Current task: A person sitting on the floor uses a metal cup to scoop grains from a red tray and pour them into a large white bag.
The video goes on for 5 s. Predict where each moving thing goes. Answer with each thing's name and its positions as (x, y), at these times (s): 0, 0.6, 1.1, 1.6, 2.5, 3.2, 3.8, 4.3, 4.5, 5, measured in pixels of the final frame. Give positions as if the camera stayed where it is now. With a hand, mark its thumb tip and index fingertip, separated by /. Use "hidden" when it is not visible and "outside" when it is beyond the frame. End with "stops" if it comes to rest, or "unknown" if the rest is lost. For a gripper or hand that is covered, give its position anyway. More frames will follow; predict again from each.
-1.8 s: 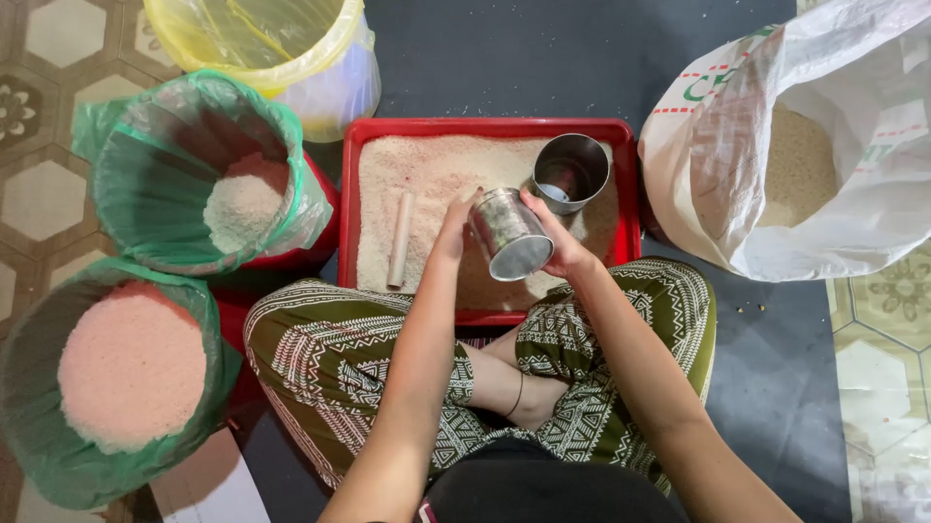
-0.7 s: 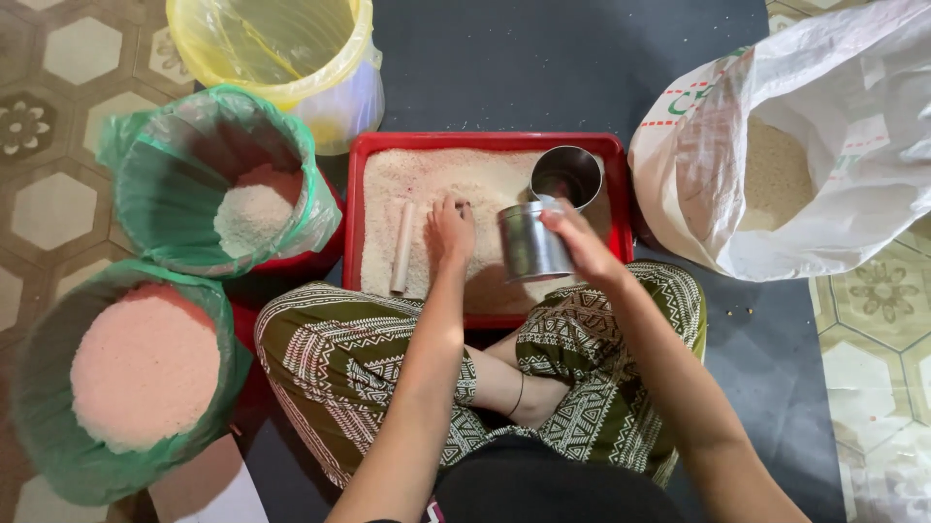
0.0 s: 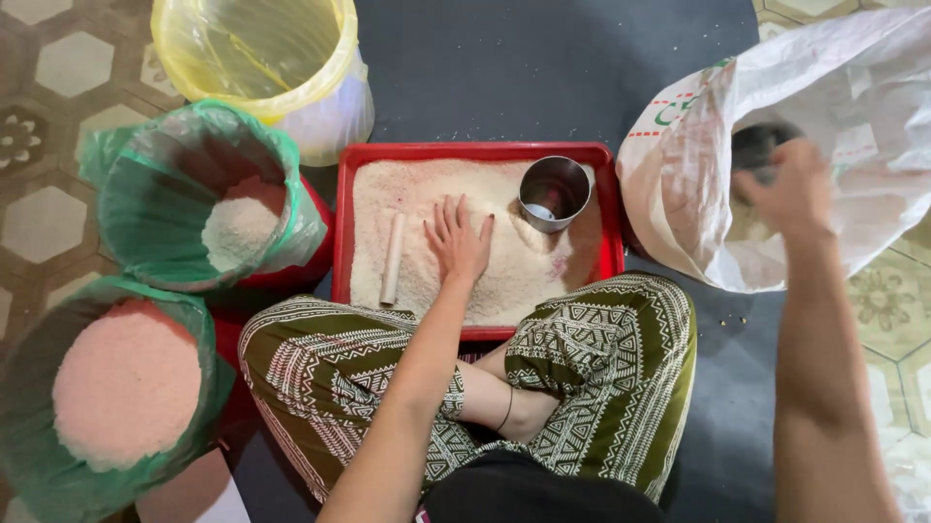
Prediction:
shiny metal cup: (765, 154) (754, 159) (756, 156) (758, 154) hidden (840, 131) (567, 196) (525, 224) (510, 231) (501, 233)
left hand: (491, 216)/(462, 195) (491, 221)/(463, 199) (492, 221)/(466, 201) (492, 223)/(465, 201) (488, 221)/(464, 201) (496, 222)/(470, 197) (478, 251)/(456, 238) (472, 251)/(464, 237) (477, 249)/(477, 235) (477, 256)/(476, 240)
right hand: (741, 174)/(778, 161) (724, 159)/(768, 143) (701, 160)/(735, 128) (748, 163)/(773, 153) (717, 186)/(702, 186) (904, 135)/(847, 117) (599, 191)/(581, 189) (535, 221)/(544, 209) (514, 231)/(531, 207) (495, 236)/(522, 202)

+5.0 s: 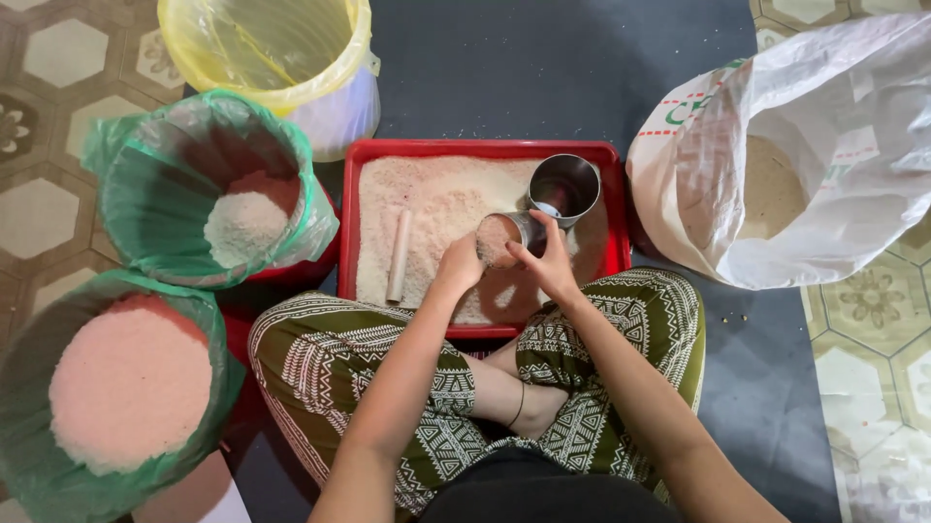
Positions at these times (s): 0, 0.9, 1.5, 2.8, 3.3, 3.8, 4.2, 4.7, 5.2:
shiny metal cup: (511, 238) (515, 220) (510, 218) (510, 215) (507, 216) (504, 218) (500, 218) (557, 203) (817, 157)
left hand: (484, 261)/(482, 245) (472, 262)/(470, 247) (470, 259)/(470, 230) (504, 245)/(494, 240) (497, 234)/(493, 237) (482, 234)/(491, 223) (487, 225)/(490, 218) (484, 233)/(483, 228) (492, 233)/(485, 226)
right hand: (505, 241)/(532, 207) (494, 252)/(532, 205) (490, 256)/(529, 209) (492, 258)/(525, 214) (490, 258)/(520, 216) (492, 258)/(516, 225) (490, 261)/(506, 232) (530, 243)/(564, 202) (789, 171)/(862, 134)

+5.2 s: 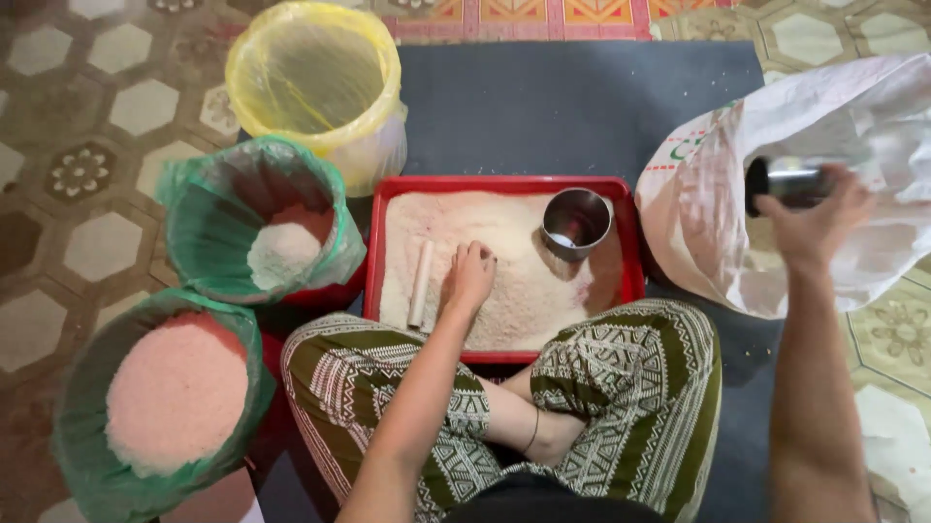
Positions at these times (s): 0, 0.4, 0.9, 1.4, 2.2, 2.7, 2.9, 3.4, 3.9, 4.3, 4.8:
shiny metal cup: (790, 185) (789, 186) hidden hidden (860, 135) (587, 236) (549, 254) (533, 259) stops
left hand: (492, 261)/(486, 254) (486, 265)/(483, 257) (492, 268)/(490, 264) (497, 268)/(492, 261) (507, 268)/(497, 254) (511, 278)/(500, 259) (505, 298)/(502, 259) (495, 291)/(489, 262) (496, 280)/(485, 257) (501, 282)/(486, 256) (507, 279)/(488, 255)
right hand: (766, 198)/(827, 163) (765, 186)/(769, 180) (761, 230)/(769, 237) (790, 201)/(787, 209) outside/(871, 103) (624, 236)/(632, 222) (561, 249)/(576, 238) (533, 255)/(562, 241) (518, 266)/(554, 235) (516, 266)/(549, 237) (512, 273)/(544, 236)

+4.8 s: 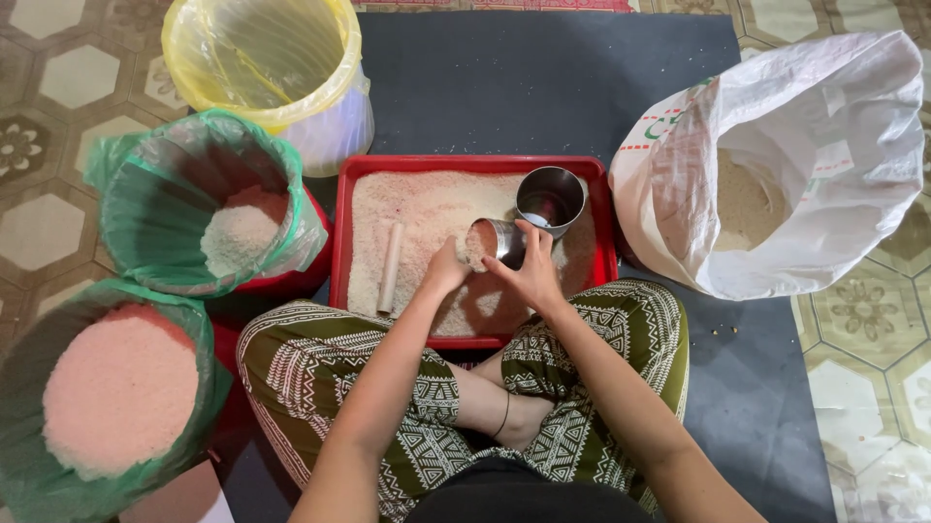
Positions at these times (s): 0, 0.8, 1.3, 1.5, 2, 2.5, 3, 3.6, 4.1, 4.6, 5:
shiny metal cup: (499, 244) (499, 243) (495, 239) (495, 234) (497, 233) (495, 230) (496, 231) (493, 232) (491, 232) (488, 231) (482, 232)
left hand: (480, 264)/(462, 240) (469, 270)/(464, 247) (470, 266)/(468, 239) (476, 264)/(471, 237) (479, 267)/(476, 246) (466, 263)/(460, 244) (464, 263)/(463, 248) (484, 257)/(478, 247) (484, 252)/(477, 243) (461, 232)/(469, 239) (458, 233)/(468, 233)
right hand: (481, 259)/(515, 220) (473, 276)/(504, 225) (470, 268)/(503, 220) (469, 268)/(501, 224) (469, 267)/(502, 230) (468, 265)/(501, 229) (469, 263)/(500, 230) (470, 263)/(494, 234) (469, 264)/(490, 237) (470, 268)/(482, 243) (466, 272)/(475, 249)

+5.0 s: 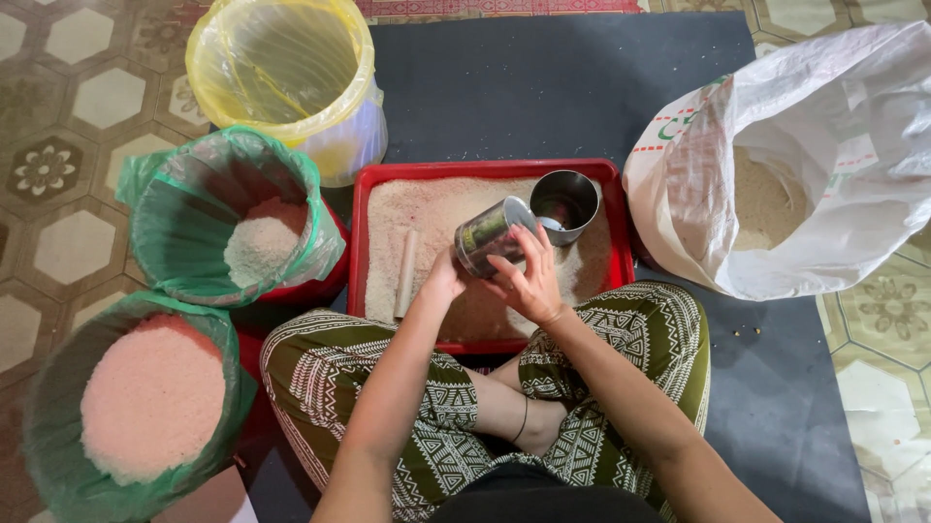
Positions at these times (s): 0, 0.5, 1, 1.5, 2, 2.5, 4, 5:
shiny metal cup: (495, 237) (508, 238) (549, 224) (650, 158) (784, 152) hidden (857, 125) (513, 240)
left hand: (469, 239)/(479, 239) (480, 229)/(474, 227) (504, 244)/(491, 227) (520, 287)/(509, 222) (519, 300)/(516, 235) (497, 288)/(470, 234) (477, 277)/(468, 238) (484, 259)/(477, 235)
right hand: (479, 276)/(488, 253) (491, 275)/(494, 249) (536, 261)/(529, 232) (637, 202)/(703, 164) (760, 163)/(841, 140) (749, 207)/(768, 188) (910, 125)/(903, 110) (508, 243)/(540, 217)

